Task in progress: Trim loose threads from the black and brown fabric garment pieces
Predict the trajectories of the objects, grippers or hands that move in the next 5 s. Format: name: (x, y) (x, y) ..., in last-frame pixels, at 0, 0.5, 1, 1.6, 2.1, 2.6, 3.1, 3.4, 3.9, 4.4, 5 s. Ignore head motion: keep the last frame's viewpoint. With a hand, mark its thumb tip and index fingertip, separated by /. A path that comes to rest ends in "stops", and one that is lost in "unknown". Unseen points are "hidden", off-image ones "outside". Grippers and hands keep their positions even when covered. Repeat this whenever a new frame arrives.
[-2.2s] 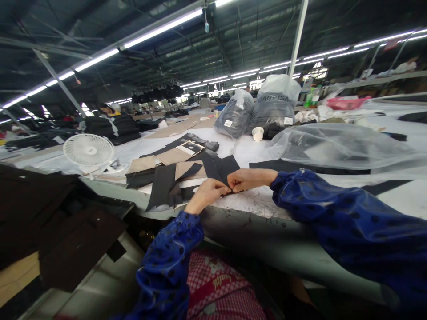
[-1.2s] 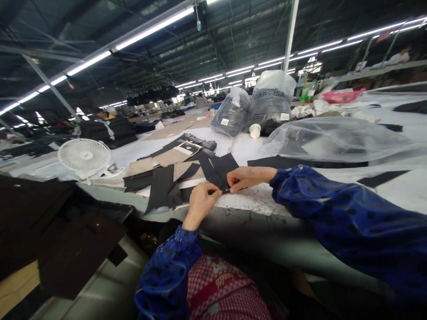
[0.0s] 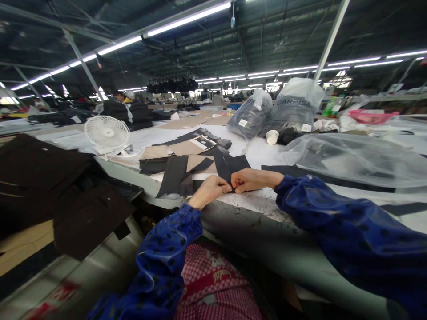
black and brown garment piece with pocket: (199, 170) (198, 169) (200, 169) (201, 170) (200, 170) (215, 171) stops
left hand: (229, 188)/(230, 191) (227, 189)/(228, 194) (223, 188)/(226, 192) (218, 190)/(219, 192) (216, 189)/(219, 193) (234, 183)/(241, 177) (229, 189)/(229, 194) (227, 188)/(228, 193) (226, 188)/(228, 194) (221, 187)/(226, 185) (215, 190)/(215, 196)
right hand: (237, 192)/(235, 190) (235, 192)/(237, 190) (232, 189)/(228, 187) (231, 190)/(228, 187) (223, 191)/(225, 189) (248, 188)/(248, 188) (246, 189)/(249, 187) (241, 191)/(248, 187) (240, 192)/(239, 191) (230, 191)/(238, 189) (226, 192)/(238, 189)

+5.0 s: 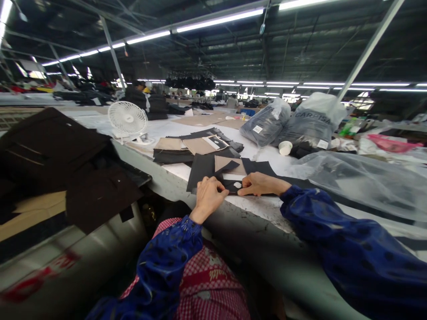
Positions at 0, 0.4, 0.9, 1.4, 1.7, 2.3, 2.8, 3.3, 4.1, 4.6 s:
left hand: (226, 190)/(225, 195) (226, 190)/(225, 196) (225, 190)/(224, 195) (230, 193)/(237, 188) (233, 198)/(233, 197) (231, 193)/(232, 196) (231, 192)/(231, 197) (230, 192)/(229, 197) (224, 193)/(224, 196) (222, 192)/(223, 196)
right hand: (237, 194)/(248, 193) (235, 193)/(239, 189) (228, 195)/(235, 192) (244, 196)/(250, 194) (243, 196)/(250, 194) (241, 195)/(250, 193) (238, 193)/(237, 194) (233, 194)/(234, 194) (230, 194)/(234, 195) (226, 193)/(235, 194)

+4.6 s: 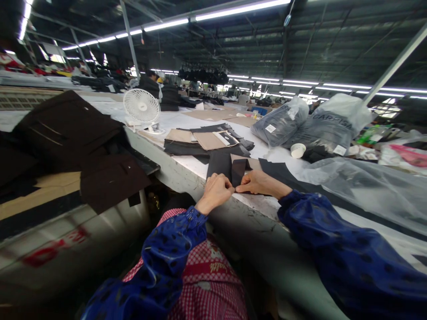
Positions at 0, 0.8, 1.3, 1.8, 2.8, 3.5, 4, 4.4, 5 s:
black and brown garment piece with pocket: (245, 169) (253, 165) (250, 167) (248, 165) (243, 163) (236, 163) (235, 163) (234, 163) (234, 172)
left hand: (231, 188)/(232, 192) (240, 188)/(239, 190) (237, 186)/(237, 190) (230, 181)/(234, 177) (226, 180)/(230, 187) (222, 181)/(222, 183) (215, 175)/(219, 178) (219, 181)/(219, 181) (215, 180)/(221, 179)
right hand: (235, 189)/(244, 192) (249, 187)/(249, 187) (244, 187)/(248, 189) (242, 187)/(241, 188) (232, 185)/(238, 183) (231, 185)/(237, 186) (223, 184)/(239, 183) (221, 184)/(238, 183) (228, 163)/(234, 172)

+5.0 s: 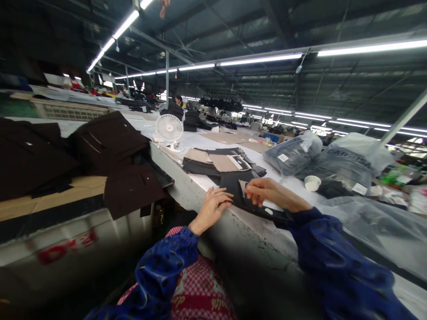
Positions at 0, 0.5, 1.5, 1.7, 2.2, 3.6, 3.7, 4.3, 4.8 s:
black and brown garment piece with pocket: (254, 201) (248, 177) (159, 155) (132, 151) (128, 180) (133, 185) stops
black and brown garment piece with pocket: (228, 163) (228, 163) (228, 163) (228, 163) (231, 163) (241, 216) (238, 217) (262, 281) (253, 289)
left hand: (229, 203)/(235, 203) (223, 167)/(223, 162) (151, 166)/(148, 163) (123, 161)/(120, 157) (154, 176)/(148, 168) (207, 197)/(205, 192) (201, 198)/(198, 193) (261, 235)/(250, 229) (252, 238)/(248, 239)
right hand: (245, 189)/(249, 198) (263, 174)/(264, 174) (255, 165)/(250, 164) unknown

